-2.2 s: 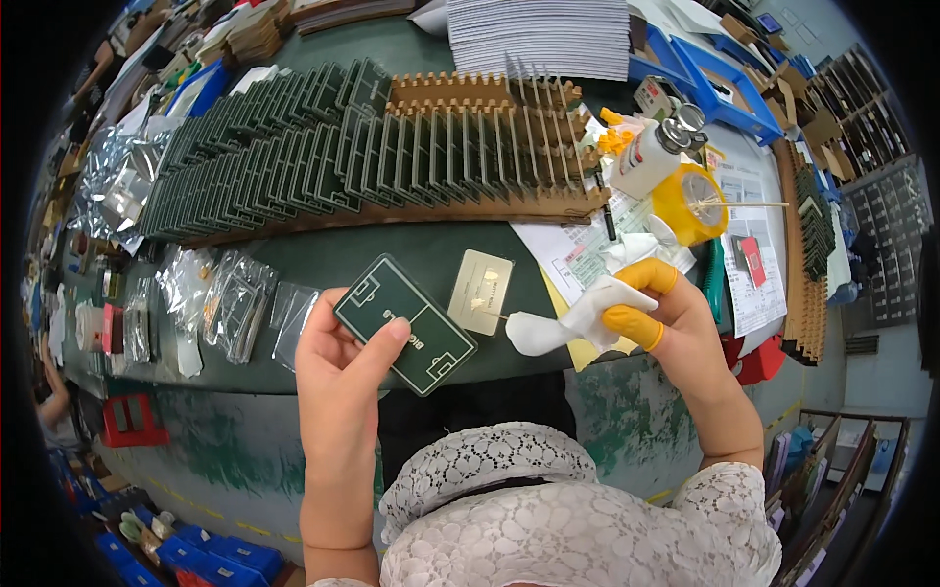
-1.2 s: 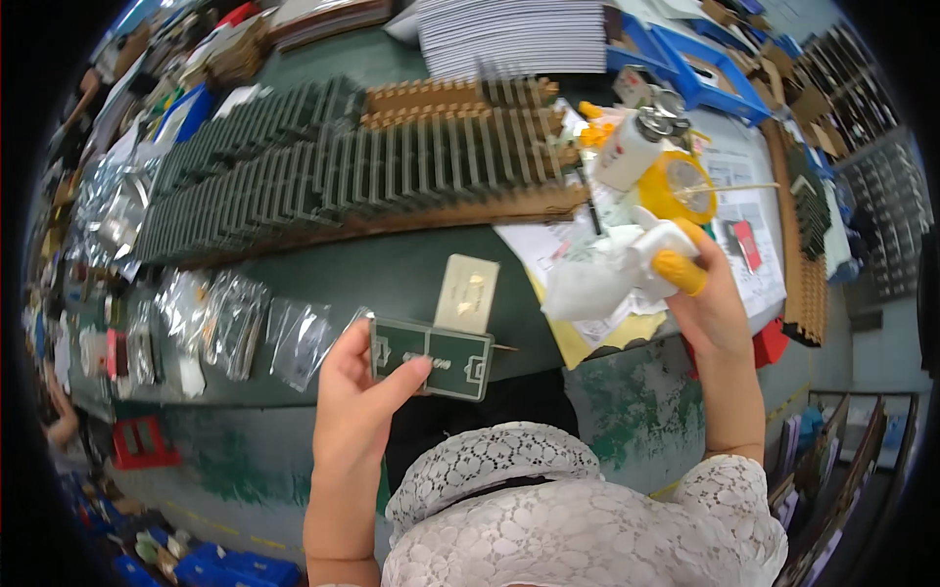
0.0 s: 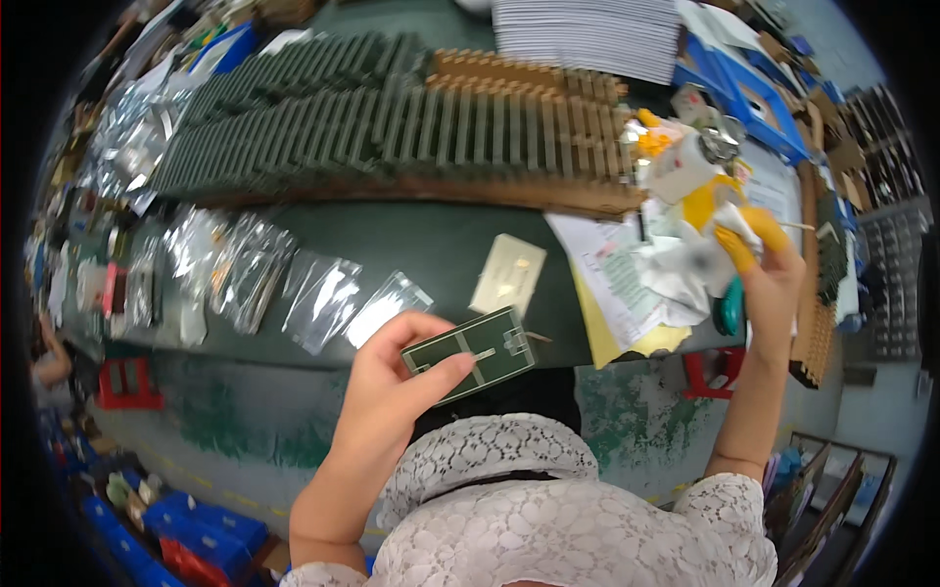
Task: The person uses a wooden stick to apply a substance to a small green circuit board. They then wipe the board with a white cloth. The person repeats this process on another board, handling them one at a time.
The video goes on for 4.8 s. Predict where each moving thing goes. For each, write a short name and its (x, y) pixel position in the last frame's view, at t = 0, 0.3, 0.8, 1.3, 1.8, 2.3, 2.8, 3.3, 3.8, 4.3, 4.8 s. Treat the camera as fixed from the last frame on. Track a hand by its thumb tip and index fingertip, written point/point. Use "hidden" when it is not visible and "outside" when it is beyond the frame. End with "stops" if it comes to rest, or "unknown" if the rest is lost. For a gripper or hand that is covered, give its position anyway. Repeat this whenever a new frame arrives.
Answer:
green circuit board card with cream back: (468, 357) (477, 360) (485, 364) (519, 364) (518, 370) (485, 334) (466, 309) (470, 302) (520, 376) (520, 380) (546, 305)
white wiping cloth: (720, 247) (747, 171) (723, 171) (594, 291) (585, 303) (596, 318) (632, 313) (606, 293) stops
left hand: (468, 360)/(450, 342) (467, 363)/(447, 352) (483, 371)/(458, 356) (519, 380)/(487, 356) (521, 386)/(489, 362) (480, 344)/(449, 328) (459, 314)/(433, 308) (465, 304)/(444, 299) (500, 401)/(494, 418) (503, 406)/(504, 420) (430, 334)/(400, 301)
right hand: (719, 240)/(725, 219) (745, 177)/(740, 154) (735, 175)/(725, 144) (623, 343)/(612, 329) (613, 348)/(616, 337) (619, 361)/(604, 354) (646, 312)/(647, 276) (640, 284)/(641, 259) (669, 297)/(667, 239) (579, 361)/(558, 255) (584, 321)/(596, 212)

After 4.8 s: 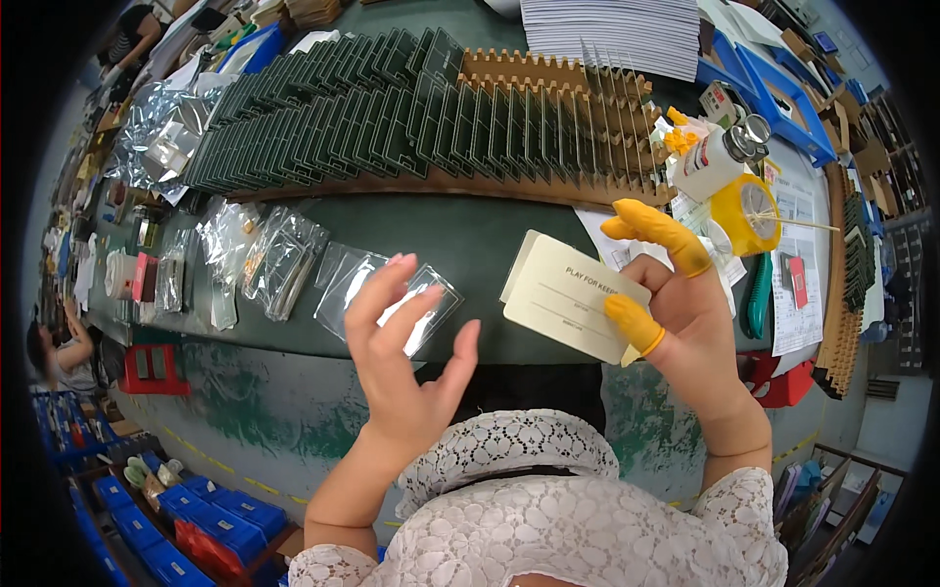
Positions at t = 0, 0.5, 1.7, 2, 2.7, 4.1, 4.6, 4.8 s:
green circuit board card with cream back: (576, 298) (589, 282) (461, 331) (454, 327) (445, 328) (480, 336) (519, 354) (519, 355)
white wiping cloth: (646, 261) hidden (653, 271) (668, 290) (702, 309) (772, 243) (759, 189) (757, 180)
left hand: (462, 323)/(435, 288) (489, 343)/(458, 296) (454, 335)/(439, 328) (444, 330)/(427, 323) (434, 334)/(419, 327) (465, 337)/(453, 325) (518, 359)/(509, 342) (522, 358)/(510, 343)
right hand: (612, 315)/(626, 209) (620, 300)/(640, 207) (683, 260)/(685, 239) (692, 361)/(690, 336) (722, 302)/(723, 286) (827, 226)/(795, 197) (765, 177)/(755, 149) (772, 173)/(760, 144)

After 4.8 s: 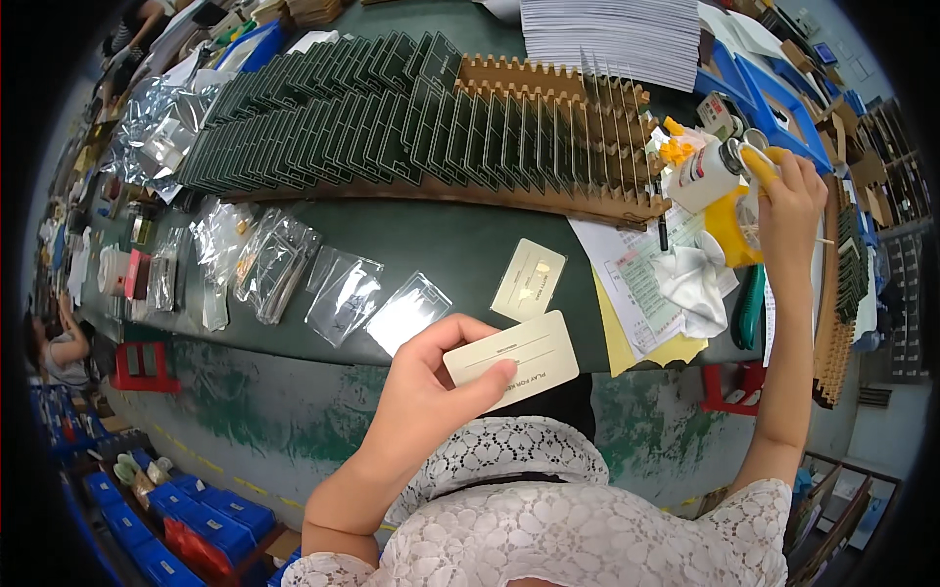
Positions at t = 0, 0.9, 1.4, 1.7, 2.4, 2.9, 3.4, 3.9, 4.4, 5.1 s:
green circuit board card with cream back: (511, 362) (535, 357) (527, 361) (518, 351) (507, 330) (514, 344) (509, 347) (506, 347) (514, 347) (537, 358)
white wiping cloth: (752, 191) (572, 336) (605, 303) (645, 281) (652, 298) (647, 295) (647, 279) (718, 285) (754, 180) (659, 274)
left hand: (514, 366)/(502, 351) (547, 367)/(538, 345) (532, 367)/(520, 347) (519, 355)/(510, 339) (504, 332)/(500, 316) (510, 348)/(492, 334) (506, 352)/(485, 338) (502, 349)/(479, 339) (510, 351)/(490, 341) (531, 362)/(506, 348)
right hand: (767, 184)/(756, 155) (587, 383)/(577, 370) (621, 328)/(621, 312) (646, 307)/(649, 279) (660, 309)/(645, 267) (656, 311)/(641, 273) (660, 275)/(660, 248) (718, 270)/(726, 242) (762, 183)/(754, 163) (689, 286)/(689, 269)

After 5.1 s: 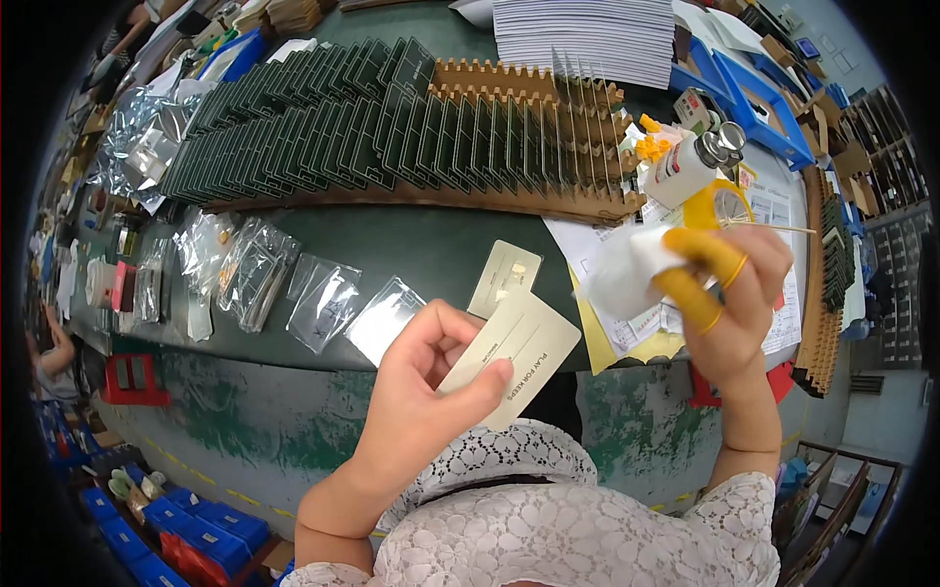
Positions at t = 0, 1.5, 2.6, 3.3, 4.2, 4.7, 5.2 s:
green circuit board card with cream back: (510, 360) (487, 334) (449, 287) (384, 283) (438, 295) (450, 325) (437, 360)
white wiping cloth: (632, 271) (611, 308) (629, 288) (639, 284) stops
left hand: (504, 364)/(478, 351) (476, 337)/(450, 337) (442, 292)/(414, 290) (364, 290)/(371, 274) (432, 300)/(419, 247) (428, 352)/(398, 263) (441, 357)/(440, 350)
right hand: (665, 283)/(663, 265) (621, 339)/(626, 321) (651, 316)/(650, 304) (661, 312)/(660, 288) (652, 284)/(684, 233) (500, 355)/(535, 241) (507, 368)/(478, 311)

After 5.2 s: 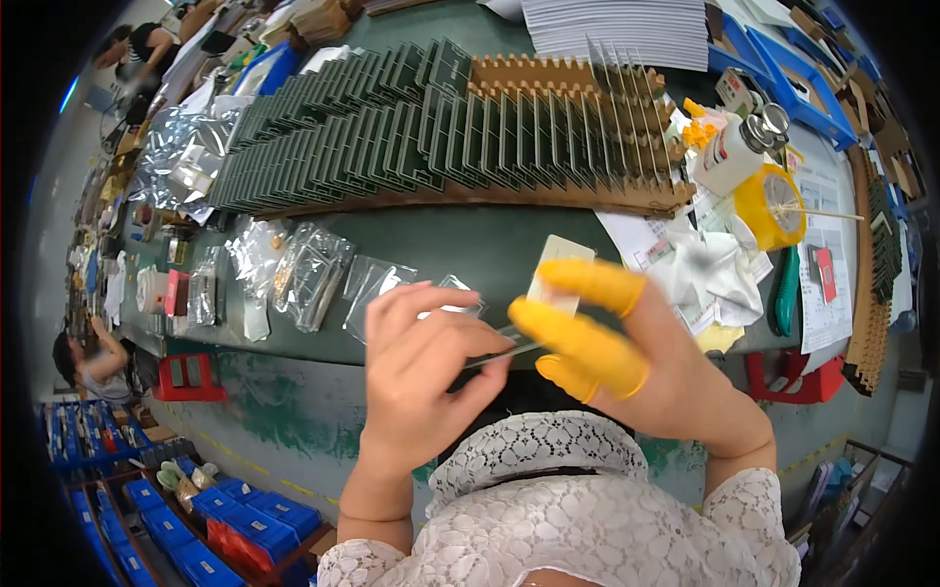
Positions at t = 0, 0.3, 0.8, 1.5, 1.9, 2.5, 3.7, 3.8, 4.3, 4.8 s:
green circuit board card with cream back: (492, 357) (447, 330) (442, 335) (458, 335) (465, 334) (478, 344) (481, 343) (481, 343) hidden hidden
small wooden stick: (576, 331) (574, 329) (573, 333) (582, 295) (585, 294) (551, 334) (544, 331) (542, 336) (541, 335) (536, 342)
left hand: (496, 354)/(495, 348) (448, 331)/(445, 329) (446, 342)/(440, 342) (461, 342)/(457, 339) (465, 344)/(461, 341) (479, 352)/(473, 350) stops
right hand: (561, 364)/(532, 310) (605, 343)/(609, 328) (609, 348)/(610, 340) (602, 314)/(601, 292) (606, 312)/(606, 292) (568, 354)/(573, 334) (561, 354)/(566, 334) (559, 357)/(562, 338) stops

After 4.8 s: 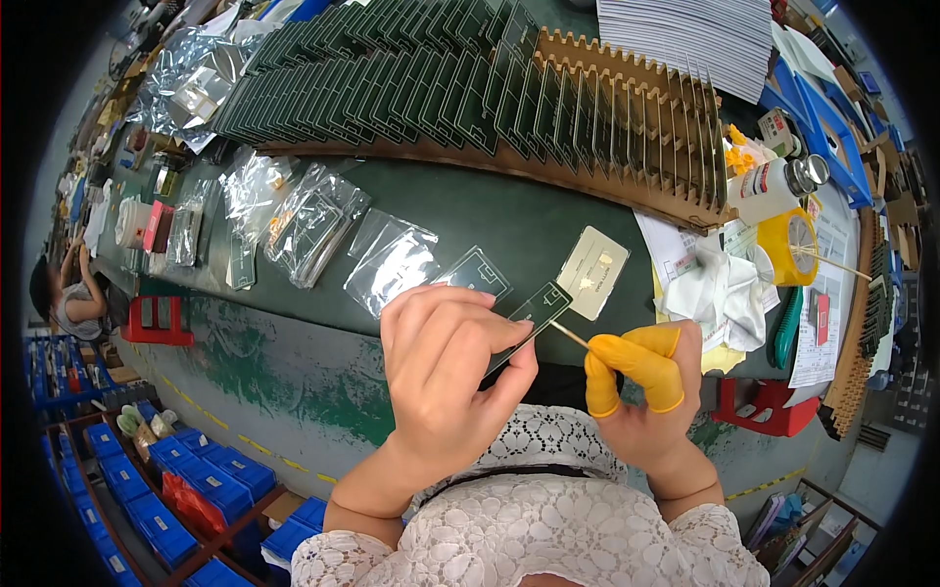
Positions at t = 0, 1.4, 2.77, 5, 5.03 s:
small wooden stick: (573, 336) (602, 296) (589, 328) (580, 324) (580, 326)
right hand: (588, 357)/(605, 339) (617, 321)/(626, 303) (601, 355)/(619, 334) (596, 350)/(613, 328) (596, 349)/(611, 327)

